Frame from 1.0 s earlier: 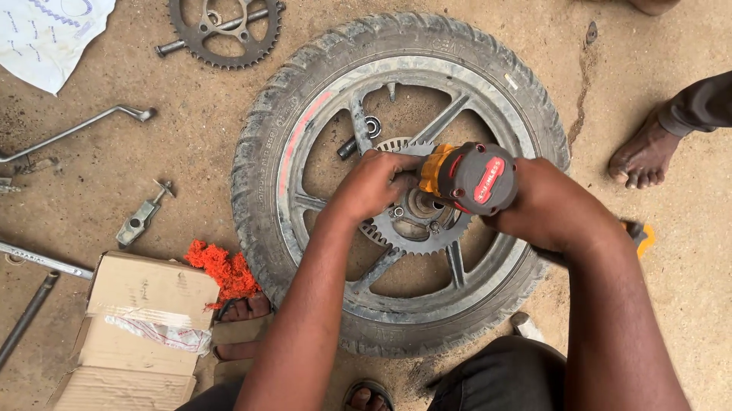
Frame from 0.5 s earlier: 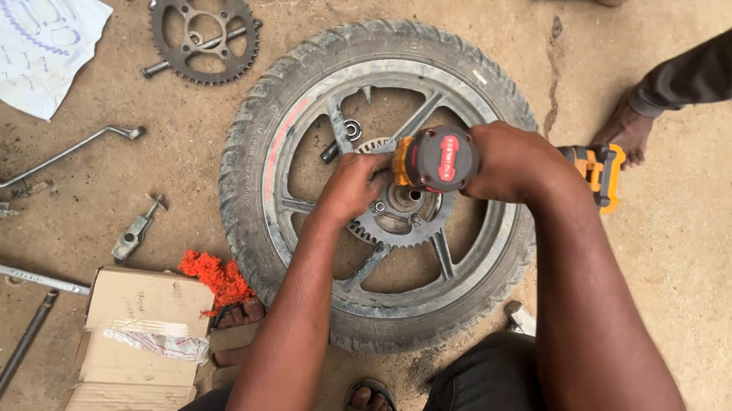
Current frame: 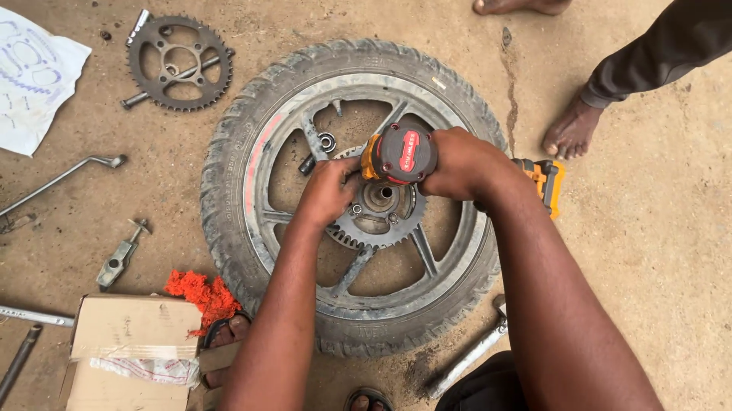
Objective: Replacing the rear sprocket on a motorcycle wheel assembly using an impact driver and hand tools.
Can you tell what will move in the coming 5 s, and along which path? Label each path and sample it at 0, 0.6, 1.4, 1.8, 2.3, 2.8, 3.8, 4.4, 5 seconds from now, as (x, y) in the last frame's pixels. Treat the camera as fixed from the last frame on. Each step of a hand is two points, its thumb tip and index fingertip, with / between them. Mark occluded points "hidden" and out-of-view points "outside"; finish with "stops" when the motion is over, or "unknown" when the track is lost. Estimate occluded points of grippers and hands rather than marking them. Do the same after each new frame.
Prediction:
orange and black cordless impact driver: (409, 155) (412, 165) (393, 209) (389, 212) (386, 227) (413, 186) (450, 168) (449, 171) (488, 154)
left hand: (360, 180)/(367, 161) (361, 181)/(370, 163) (353, 222)/(354, 200) (345, 225)/(348, 200) (346, 225)/(351, 206) (351, 206)/(354, 184) (394, 189)/(403, 152) (396, 186)/(403, 155) (409, 169)/(413, 137)
right hand: (428, 190)/(427, 172) (439, 179)/(435, 161) (429, 219)/(414, 208) (406, 251)/(402, 226) (419, 238)/(400, 221) (447, 211)/(436, 199) (467, 189)/(465, 167) (465, 187)/(474, 172) (495, 179)/(503, 168)

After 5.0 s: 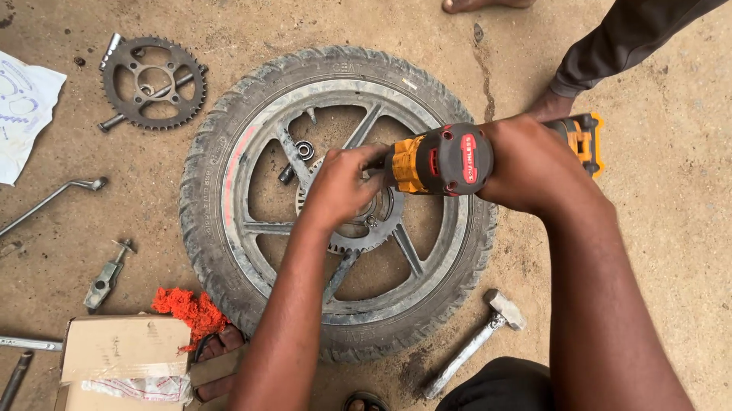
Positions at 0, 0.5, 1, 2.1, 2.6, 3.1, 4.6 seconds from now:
orange and black cordless impact driver: (455, 160) (370, 198) (361, 227) (381, 165) (350, 160) (356, 158) (53, 204)
left hand: (382, 180)/(384, 149) (329, 218)/(332, 193) (332, 238)/(332, 210) (336, 190)/(340, 165) (326, 197)/(320, 169) (300, 178)/(301, 145) (70, 246)/outside
right hand: (462, 184)/(470, 173) (415, 228)/(413, 224) (381, 230)/(363, 210) (410, 186)/(405, 172) (364, 179)/(366, 162) (378, 177)/(374, 153) (353, 220)/(341, 186)

